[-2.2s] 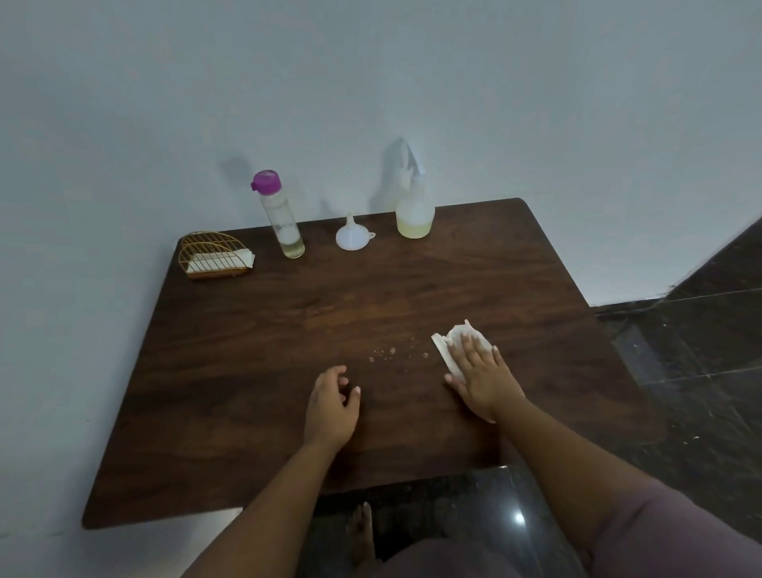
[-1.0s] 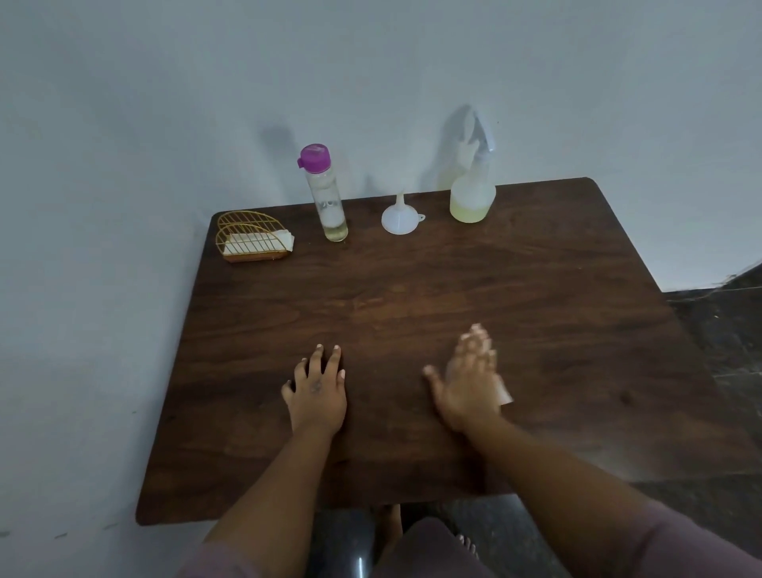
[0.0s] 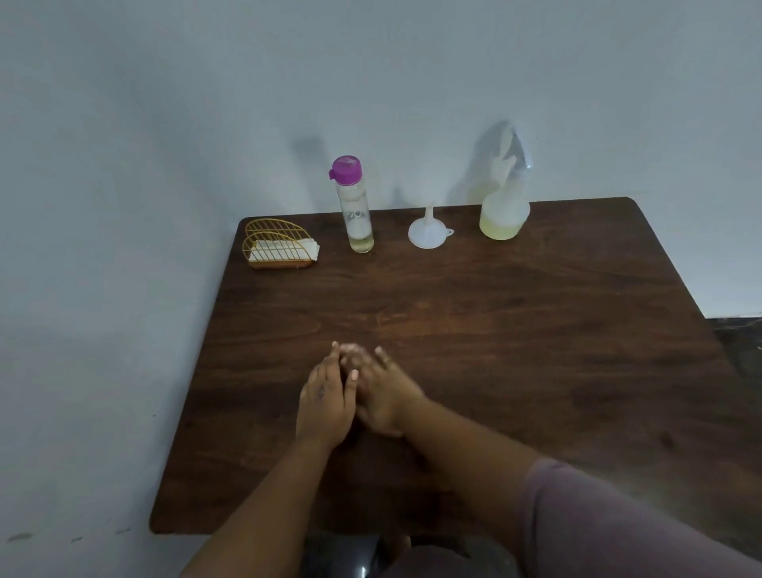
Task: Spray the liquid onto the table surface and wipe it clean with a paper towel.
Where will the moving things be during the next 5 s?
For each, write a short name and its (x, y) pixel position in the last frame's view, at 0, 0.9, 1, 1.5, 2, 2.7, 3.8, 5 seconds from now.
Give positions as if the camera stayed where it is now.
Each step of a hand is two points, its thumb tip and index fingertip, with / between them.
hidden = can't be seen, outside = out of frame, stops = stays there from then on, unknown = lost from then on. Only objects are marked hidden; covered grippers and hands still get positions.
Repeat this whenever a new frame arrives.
white paper towel: (361, 362) (473, 275) (526, 282) (473, 300) (479, 343) (489, 412) (566, 431) (501, 367)
left hand: (350, 373)/(332, 344) (347, 331)/(332, 310) (360, 330)/(346, 308) (398, 325)/(388, 303) (433, 358)/(424, 332) (459, 416)/(441, 377) (445, 467)/(412, 423) (412, 517)/(350, 433)
right hand: (346, 401)/(345, 357) (443, 291)/(471, 270) (487, 294)/(523, 279) (444, 322)/(470, 293) (395, 431)/(409, 381) (474, 447)/(483, 407) (576, 423)/(576, 415) (510, 379)/(506, 365)

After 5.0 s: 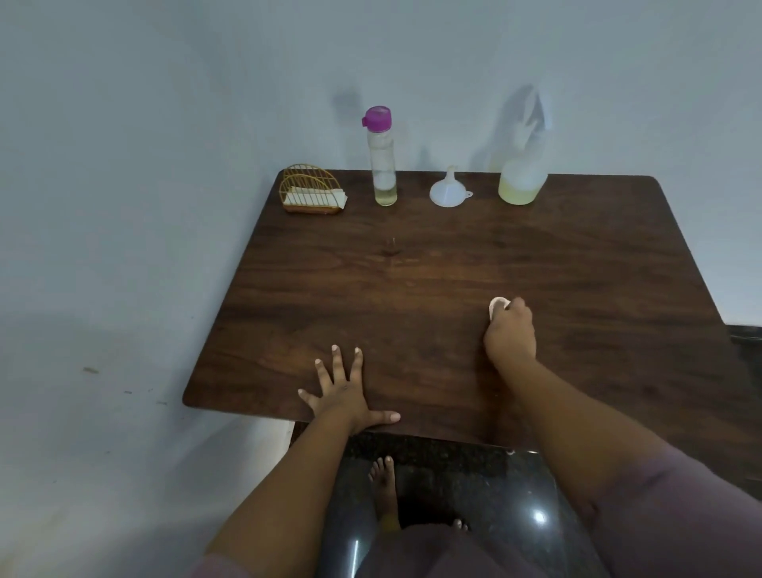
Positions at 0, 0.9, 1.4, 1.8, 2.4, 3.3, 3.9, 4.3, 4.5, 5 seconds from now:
white paper towel: (499, 307) (398, 343) (419, 344) (404, 308) (385, 272) (397, 250) (401, 254) (503, 283) (394, 284) (405, 321)
left hand: (402, 419)/(356, 348) (399, 397)/(375, 318) (405, 381)/(399, 298) (397, 354)/(396, 279) (382, 330)/(374, 262) stops
right hand: (505, 317)/(504, 307) (408, 367)/(388, 339) (424, 370)/(415, 343) (398, 337)/(393, 311) (383, 299)/(383, 274) (382, 268)/(384, 249) (399, 275)/(403, 248) (484, 298)/(499, 271) (397, 309)/(394, 277) (402, 350)/(393, 317)

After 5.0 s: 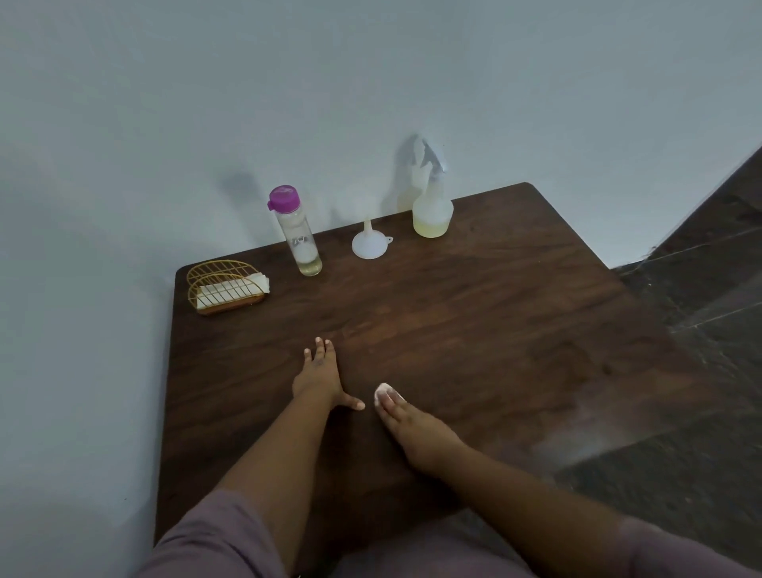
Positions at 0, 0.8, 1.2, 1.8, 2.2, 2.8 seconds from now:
white paper towel: (387, 394) (513, 381) (488, 413) (515, 403) (458, 420) (578, 314)
left hand: (362, 408)/(324, 338) (409, 449)/(360, 407) (408, 462)/(356, 435) (435, 473)/(384, 437) (441, 406)/(421, 379) (555, 305)/(537, 296)
right hand: (396, 427)/(374, 395) (524, 398)/(517, 372) (488, 435)/(485, 412) (521, 396)/(514, 390) (457, 415)/(453, 408) (581, 321)/(575, 310)

